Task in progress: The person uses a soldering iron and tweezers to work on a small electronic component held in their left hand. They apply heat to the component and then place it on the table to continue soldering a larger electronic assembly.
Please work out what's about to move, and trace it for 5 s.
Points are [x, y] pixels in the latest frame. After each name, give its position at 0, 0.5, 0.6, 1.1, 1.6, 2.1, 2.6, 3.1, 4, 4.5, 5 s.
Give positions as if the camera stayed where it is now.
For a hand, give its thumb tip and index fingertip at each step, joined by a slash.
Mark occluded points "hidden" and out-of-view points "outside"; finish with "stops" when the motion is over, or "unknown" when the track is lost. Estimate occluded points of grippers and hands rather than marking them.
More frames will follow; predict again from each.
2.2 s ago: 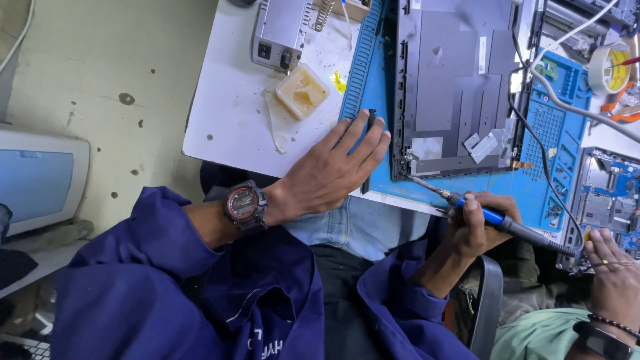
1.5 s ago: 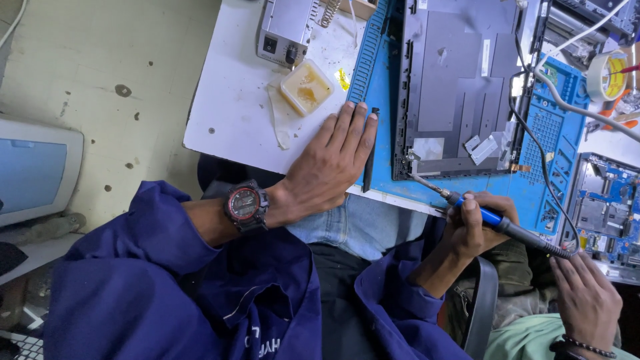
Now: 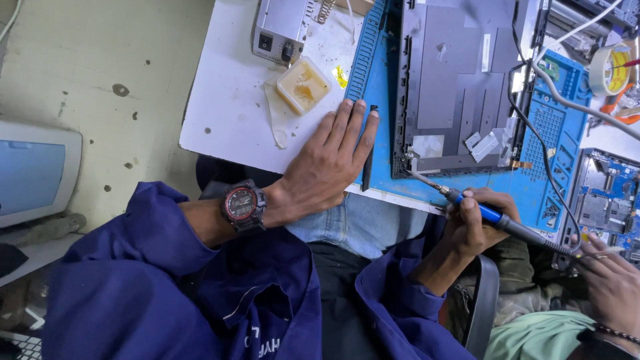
right hand: [467, 196]/[470, 198] [466, 196]/[471, 198] [468, 197]/[471, 199] [468, 200]/[469, 200] [463, 201]/[468, 203] [459, 209]/[468, 212] [457, 207]/[465, 210] [456, 206]/[465, 208] [474, 197]/[471, 199] stops

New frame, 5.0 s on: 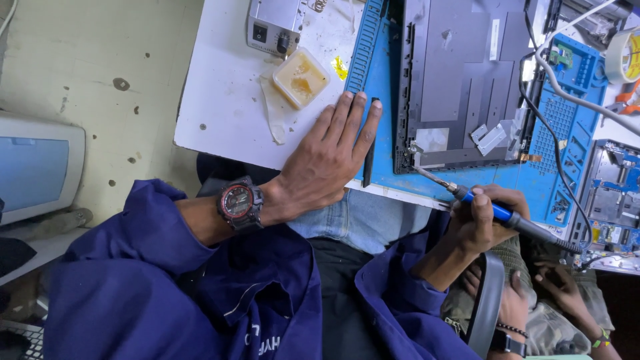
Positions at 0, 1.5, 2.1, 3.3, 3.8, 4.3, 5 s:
blue-handled soldering iron: [496, 210] [503, 203] [496, 198] [492, 207] [480, 207] [482, 207] [494, 188]
left hand: [345, 147]/[380, 107] [328, 166]/[378, 99] [328, 168]/[373, 103] [330, 161]/[379, 103] [329, 152]/[367, 108] [332, 160]/[364, 106] [335, 167]/[364, 107]
right hand: [483, 193]/[482, 196] [489, 186]/[486, 183] [481, 185]/[480, 184] [472, 196]/[475, 195] [463, 194]/[465, 194] [464, 193]/[465, 189] [473, 181]/[482, 179]

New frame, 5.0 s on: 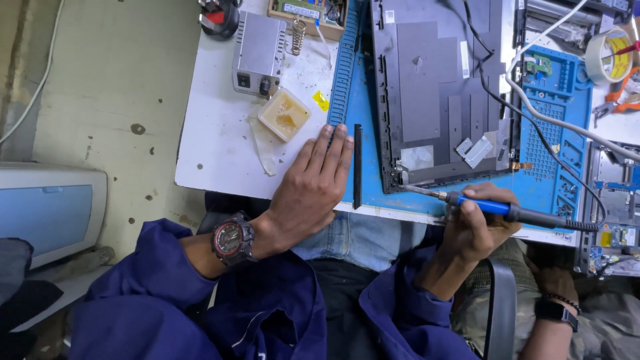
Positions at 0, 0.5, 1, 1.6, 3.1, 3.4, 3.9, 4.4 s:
blue-handled soldering iron: [488, 206] [488, 202] [487, 203] [487, 205] [486, 208] [485, 209] [482, 210] [492, 219]
left hand: [332, 196]/[352, 139] [323, 184]/[353, 139] [324, 184]/[355, 139] [325, 184]/[354, 138] [336, 199]/[353, 137] [335, 193]/[353, 137] stops
right hand: [467, 200]/[476, 197] [463, 196]/[471, 196] [464, 194]/[473, 194] [469, 198]/[477, 196] [467, 202]/[476, 201] [463, 203]/[474, 200] [461, 203]/[472, 201] [476, 216]/[483, 208]

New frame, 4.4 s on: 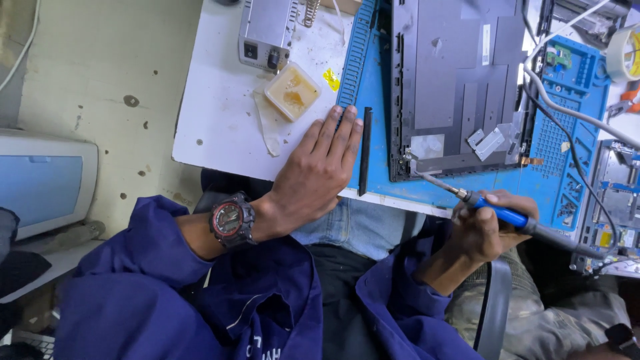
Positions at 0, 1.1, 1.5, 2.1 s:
blue-handled soldering iron: [502, 214] [480, 222] stops
right hand: [486, 210]/[492, 202] [456, 214]/[465, 210] stops

